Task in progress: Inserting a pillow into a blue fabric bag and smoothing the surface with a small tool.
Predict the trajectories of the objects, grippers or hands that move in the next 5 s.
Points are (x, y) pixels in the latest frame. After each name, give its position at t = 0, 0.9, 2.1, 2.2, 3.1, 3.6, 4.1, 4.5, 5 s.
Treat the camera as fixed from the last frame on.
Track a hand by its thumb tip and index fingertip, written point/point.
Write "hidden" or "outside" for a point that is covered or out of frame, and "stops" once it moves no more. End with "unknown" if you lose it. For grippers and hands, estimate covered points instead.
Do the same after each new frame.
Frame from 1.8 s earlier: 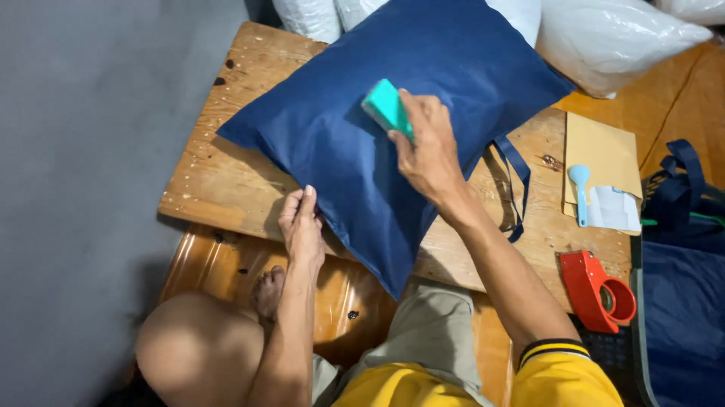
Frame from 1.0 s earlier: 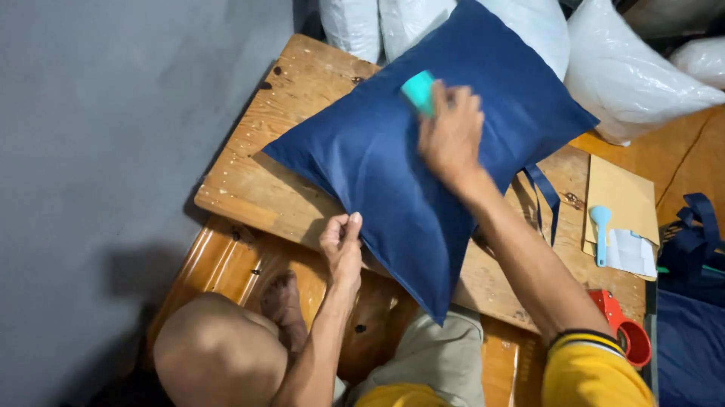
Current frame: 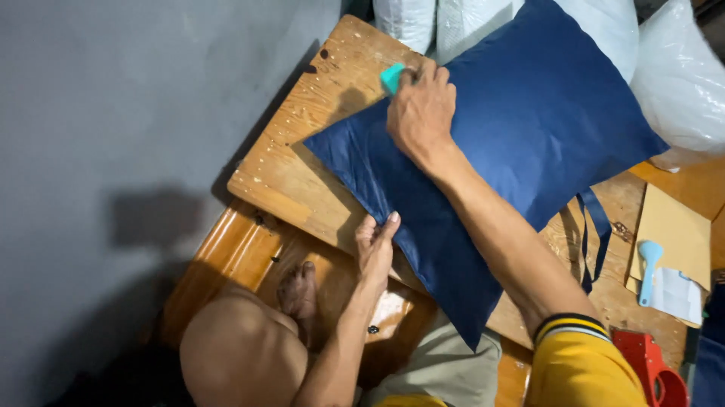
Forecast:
stuffed blue fabric bag: (487, 153) (495, 156) (488, 162) (492, 159) (486, 161) (482, 165) (499, 174) (504, 175) (516, 155)
teal block brush: (397, 79) (334, 157) (432, 256) (448, 221) (459, 332) (464, 330) (500, 288) (527, 327) (553, 242)
left hand: (394, 213)/(393, 223) (382, 210)/(381, 211) (393, 217)/(394, 228) (415, 230)/(415, 239) (416, 262)/(428, 268) (423, 279)/(436, 288) (450, 280)/(463, 287) (446, 269)/(438, 290) (517, 288)/(499, 276)
right hand: (398, 107)/(406, 81) (350, 169)/(333, 143) (450, 283)/(442, 252) (454, 252)/(452, 220) (468, 347)/(460, 317) (466, 349)/(469, 318) (492, 309)/(508, 281) (521, 352)/(533, 314) (549, 262)/(569, 235)

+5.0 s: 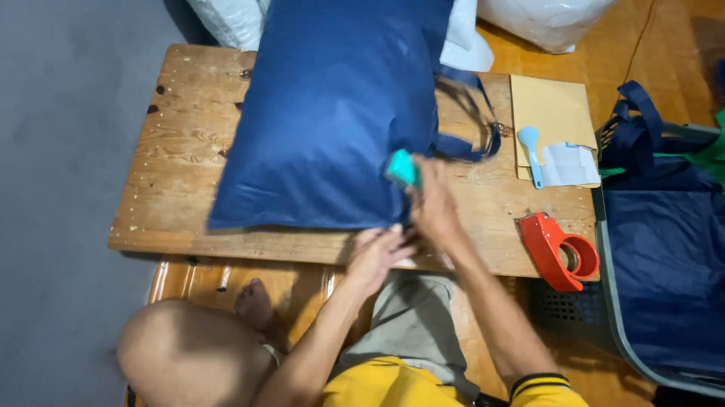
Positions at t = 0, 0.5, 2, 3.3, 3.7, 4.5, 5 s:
teal block brush: (404, 170) (379, 162) (345, 208) (295, 207) (273, 189) (275, 273) (302, 215)
left hand: (399, 223)/(394, 219) (331, 192)/(349, 190) (308, 220)/(322, 210) (267, 233)/(277, 225) (283, 239)/(278, 230) (232, 248)/(268, 227) (284, 229)/(282, 226)
right hand: (410, 188)/(413, 157) (395, 179)/(394, 155) (357, 221)/(351, 198) (308, 223)/(310, 199) (283, 216)/(281, 176) (288, 292)/(274, 261) (319, 229)/(313, 204)

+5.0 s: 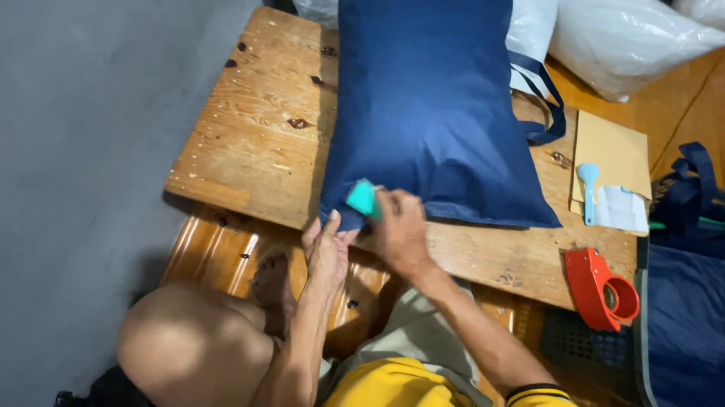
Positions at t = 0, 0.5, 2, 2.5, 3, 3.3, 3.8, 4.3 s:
stuffed blue fabric bag: (428, 102) (427, 96) (423, 103) (423, 103) (412, 117) (404, 108) (387, 108) (399, 89)
teal block brush: (365, 200) (331, 215) (525, 199) (511, 199) (398, 217) (424, 163) (551, 90) (430, 232)
left hand: (339, 210)/(336, 207) (340, 219)/(343, 216) (377, 216)/(376, 216) (396, 214)/(399, 224) (300, 185)/(263, 174) (368, 206)/(334, 172) (326, 176)/(314, 151) (342, 119)/(294, 86)
right hand: (376, 217)/(380, 191) (343, 224)/(344, 201) (501, 207)/(536, 205) (496, 211)/(525, 199) (393, 235)/(414, 204) (428, 179)/(451, 155) (545, 96)/(563, 85) (423, 247)/(439, 231)

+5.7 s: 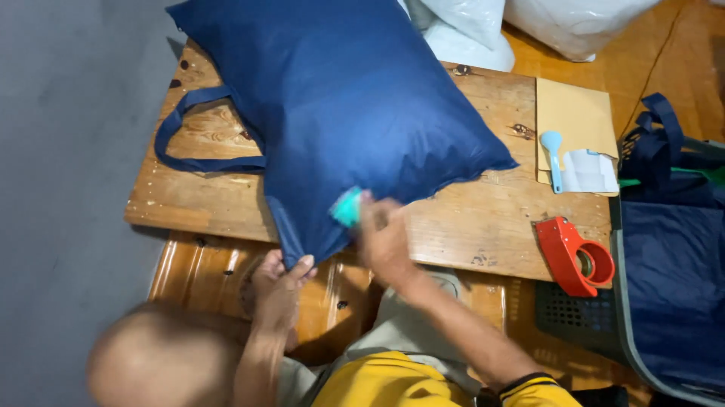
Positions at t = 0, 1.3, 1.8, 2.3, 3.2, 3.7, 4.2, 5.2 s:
stuffed blue fabric bag: (340, 107) (344, 101) (340, 104) (344, 101) (348, 94) (350, 90) (346, 75) (352, 81)
teal block brush: (349, 207) (462, 179) (493, 169) (522, 159) (456, 157) (523, 127) (576, 120) (573, 135)
small light blue round-headed brush: (552, 149) (552, 149) (552, 149) (552, 149) (552, 149) (552, 149) (552, 149) (454, 137)
left hand: (314, 258)/(301, 254) (386, 217)/(386, 213) (387, 219)/(385, 214) (380, 221)/(379, 218) (353, 235)/(337, 231) (328, 186)/(302, 157) (450, 185)/(460, 138) (305, 202)/(295, 198)
right hand: (361, 226)/(366, 206) (460, 191)/(489, 172) (477, 175)/(510, 157) (512, 164)/(549, 147) (454, 165)/(477, 139) (512, 136)/(532, 125) (572, 129)/(585, 129) (460, 165)/(465, 145)

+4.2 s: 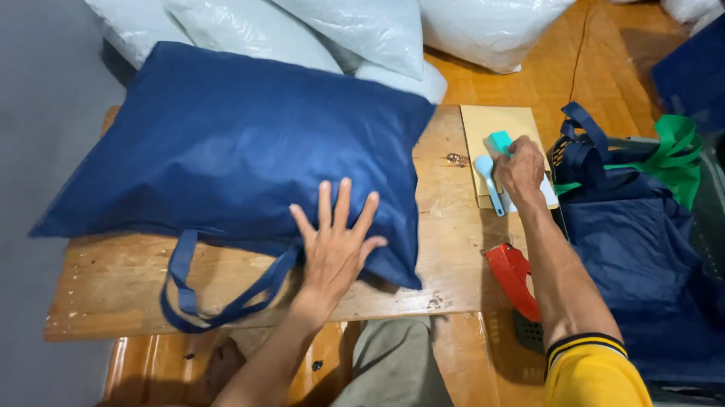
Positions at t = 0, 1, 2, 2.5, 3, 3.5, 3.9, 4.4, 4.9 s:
stuffed blue fabric bag: (249, 158) (263, 157) (259, 176) (239, 191) (256, 174) (256, 174) (256, 174) (267, 174) (265, 176)
teal block brush: (502, 145) (502, 160) stops
small light blue round-headed brush: (486, 174) (377, 195) (248, 292) (242, 293) (237, 286) (280, 293) (354, 231) (353, 229) (355, 239)
left hand: (383, 243)/(377, 198) (243, 284)/(231, 282) (253, 302)/(241, 297) (249, 328)/(230, 309) (232, 263)/(255, 245) (261, 259)/(263, 252) (338, 281)/(323, 268) (318, 301)/(320, 287) (307, 301)/(309, 306)
right hand: (501, 152)/(513, 150) (385, 224)/(385, 204) (255, 295)/(246, 291) (249, 301)/(247, 298) (249, 289)/(247, 293) (296, 317)/(283, 314) (362, 242)/(353, 229) (366, 242)/(354, 230) (366, 254)/(355, 240)

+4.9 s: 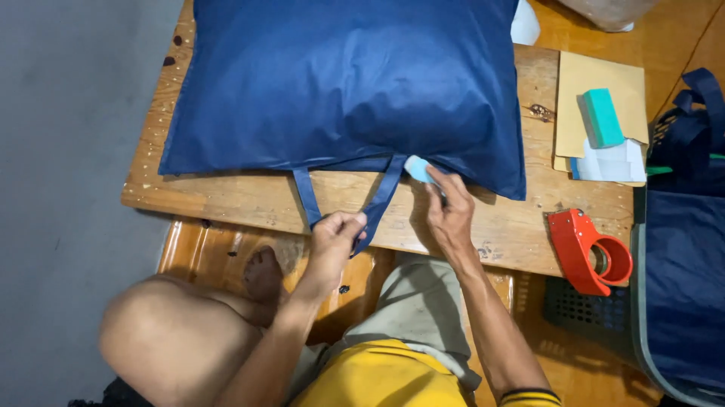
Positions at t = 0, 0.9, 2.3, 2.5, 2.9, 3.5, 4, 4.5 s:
stuffed blue fabric bag: (351, 79) (342, 82) (346, 78) (346, 78) (346, 78) (346, 78) (343, 73) (333, 80)
small light blue round-headed brush: (420, 171) (390, 181) (378, 205) (367, 219) (365, 220) (379, 201) (323, 190) (341, 220)
left hand: (362, 219)/(363, 225) (364, 240)/(358, 237) (390, 175)/(408, 167) (394, 178)/(414, 159) (376, 167)/(375, 152) (323, 182)/(300, 172) (313, 179)/(311, 174) (324, 187)/(309, 171)
right hand: (430, 186)/(424, 169) (410, 195)/(397, 193) (395, 220)/(377, 215) (387, 224)/(372, 218) (385, 227)/(373, 230) (386, 214)/(383, 187) (333, 200)/(323, 188) (350, 232)/(340, 214)

